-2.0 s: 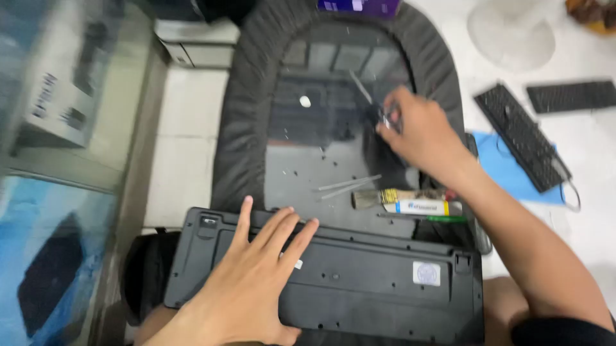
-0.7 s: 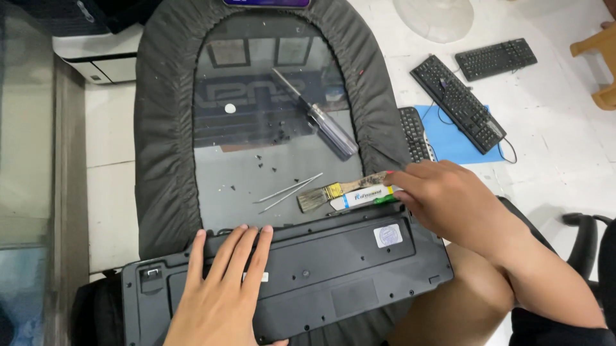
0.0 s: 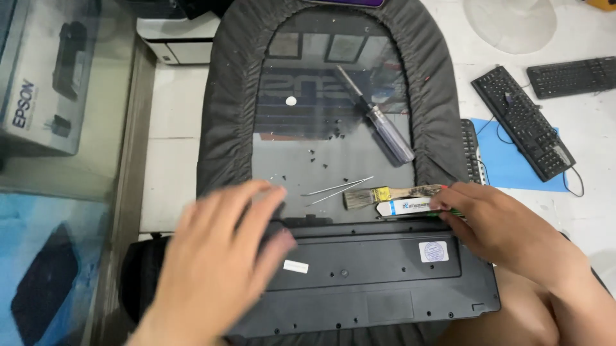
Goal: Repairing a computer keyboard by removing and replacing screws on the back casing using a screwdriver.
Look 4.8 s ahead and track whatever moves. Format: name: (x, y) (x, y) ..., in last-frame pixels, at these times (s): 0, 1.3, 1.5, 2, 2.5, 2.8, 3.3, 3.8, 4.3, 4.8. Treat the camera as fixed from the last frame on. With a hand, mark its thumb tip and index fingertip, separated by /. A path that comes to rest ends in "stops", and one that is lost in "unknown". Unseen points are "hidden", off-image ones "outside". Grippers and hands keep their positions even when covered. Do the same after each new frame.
green-handled screwdriver: (435, 215) (435, 215) (438, 213) (437, 213) (441, 214) (449, 213) (459, 213) (452, 218) (450, 179) (340, 161)
left hand: (291, 237)/(280, 194) (318, 223)/(336, 235) (321, 227)/(330, 239) (346, 224)/(356, 236) (351, 227)/(364, 226) (339, 224)/(362, 226) (327, 235)/(346, 239) (340, 238)/(357, 230) (306, 194)/(325, 180) (286, 169)/(303, 171)
right hand: (443, 214)/(439, 216) (467, 212)/(447, 208) (467, 213)/(451, 207) (469, 214)/(452, 207) (473, 216)/(456, 208) (481, 217)/(458, 202) (506, 217)/(468, 208) (499, 224)/(464, 215) (455, 186)/(443, 182) (323, 176)/(327, 162)

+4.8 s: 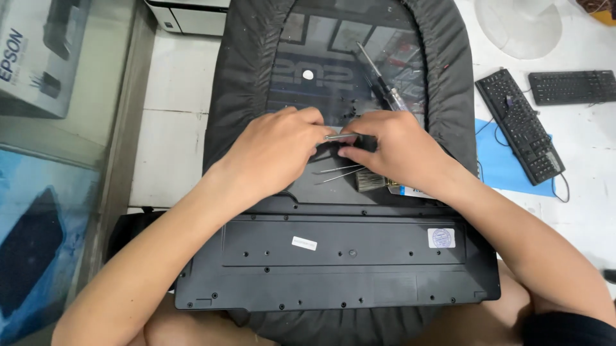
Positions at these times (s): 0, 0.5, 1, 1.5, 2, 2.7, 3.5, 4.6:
green-handled screwdriver: (360, 139) (447, 179) (447, 209) (444, 211) (436, 207) (438, 206) (464, 196) (461, 170)
left hand: (305, 143)/(322, 146) (314, 141)/(324, 150) (311, 147)/(319, 143) (309, 149)/(315, 139) (310, 149)/(315, 137) (308, 142)/(321, 138) (306, 149)/(304, 170) (288, 195)/(287, 212)
right hand: (342, 154)/(347, 140) (420, 187)/(417, 181) (432, 215)/(429, 211) (433, 216)/(424, 211) (432, 213)/(423, 204) (428, 216)/(428, 213) (449, 207)/(440, 186) (464, 181)/(452, 165)

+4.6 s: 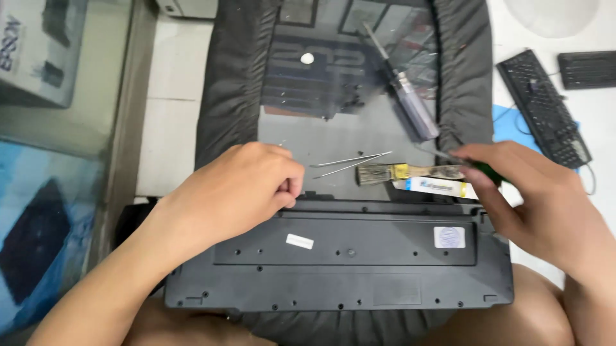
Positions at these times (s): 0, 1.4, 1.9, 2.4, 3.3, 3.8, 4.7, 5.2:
green-handled screwdriver: (469, 163) (523, 213) (516, 208) (527, 205) (491, 210) (482, 216) (481, 208) (485, 220)
left hand: (277, 190)/(276, 208) (369, 322)/(396, 211) (366, 317)/(394, 210) (366, 315)/(395, 210) (362, 314)/(393, 208) stops
right hand: (472, 176)/(458, 158) (502, 222)/(499, 214) (493, 221)/(493, 209) (502, 215)/(501, 207) (522, 218)/(487, 204) (489, 225)/(477, 222) (492, 218)/(505, 212) (478, 235)/(491, 224)

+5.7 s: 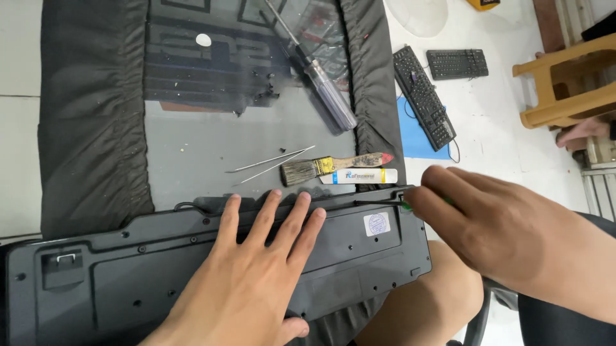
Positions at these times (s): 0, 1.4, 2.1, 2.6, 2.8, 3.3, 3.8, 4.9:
green-handled screwdriver: (406, 204) (404, 205) (401, 206) (399, 201) (402, 208) (403, 208) (411, 211) (428, 208)
right hand: (442, 215)/(428, 216) (411, 211)/(444, 220) (398, 217)/(435, 222) (401, 208)/(406, 199) (399, 205)/(430, 223) (402, 219)/(430, 221) (418, 227)/(422, 205) (411, 222)/(437, 218)

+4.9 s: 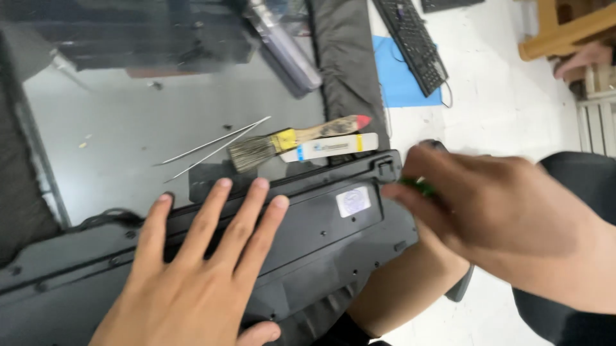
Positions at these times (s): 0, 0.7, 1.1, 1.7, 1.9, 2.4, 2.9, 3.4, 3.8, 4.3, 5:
green-handled screwdriver: (412, 183) (384, 192) (341, 191) (321, 188) (321, 191) (323, 198) (311, 205) (311, 209) (297, 213) (314, 191) (299, 187)
left hand: (281, 340)/(282, 203) (246, 315)/(222, 214) (238, 299)/(225, 207) (235, 298)/(229, 200) (236, 300)/(230, 199) (235, 302)/(229, 199) (235, 302)/(227, 202) (235, 300)/(230, 202) (235, 299)/(230, 202) (234, 300)/(224, 201) (234, 298)/(216, 201)
right hand: (392, 202)/(423, 195) (380, 205)/(386, 188) (309, 199)/(313, 196) (297, 199)/(301, 193) (296, 201)/(301, 191) (293, 212)/(297, 196) (299, 223)/(290, 206) (317, 198)/(292, 204) (308, 237)/(331, 221) (323, 210)/(287, 198) (301, 211)/(337, 192)

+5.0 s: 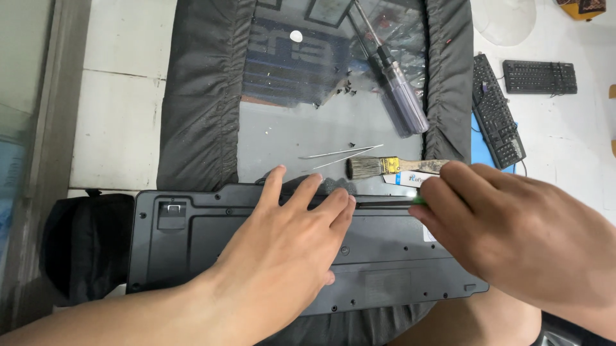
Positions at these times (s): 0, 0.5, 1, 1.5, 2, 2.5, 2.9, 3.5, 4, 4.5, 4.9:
green-handled screwdriver: (417, 201) (407, 210) (404, 208) (411, 212) (410, 215) (421, 198) (427, 216) (417, 216) (420, 212) (431, 208) (432, 203)
left hand: (331, 278)/(346, 197) (332, 278)/(345, 197) (333, 279)/(345, 197) (333, 275)/(341, 204) (332, 277)/(342, 204) (332, 278)/(344, 200) (332, 276)/(340, 204) (333, 275)/(338, 214) (335, 277)/(340, 212) (336, 279)/(343, 207) (336, 279)/(350, 197)
right hand: (415, 218)/(447, 211) (439, 211)/(422, 213) (431, 208)/(439, 226) (432, 210)/(446, 224) (432, 240)/(430, 234) (424, 213)/(455, 203) (429, 219)/(429, 215) (427, 211)/(419, 225) (430, 202)/(421, 217) (432, 210)/(423, 203) (431, 204)/(426, 199)

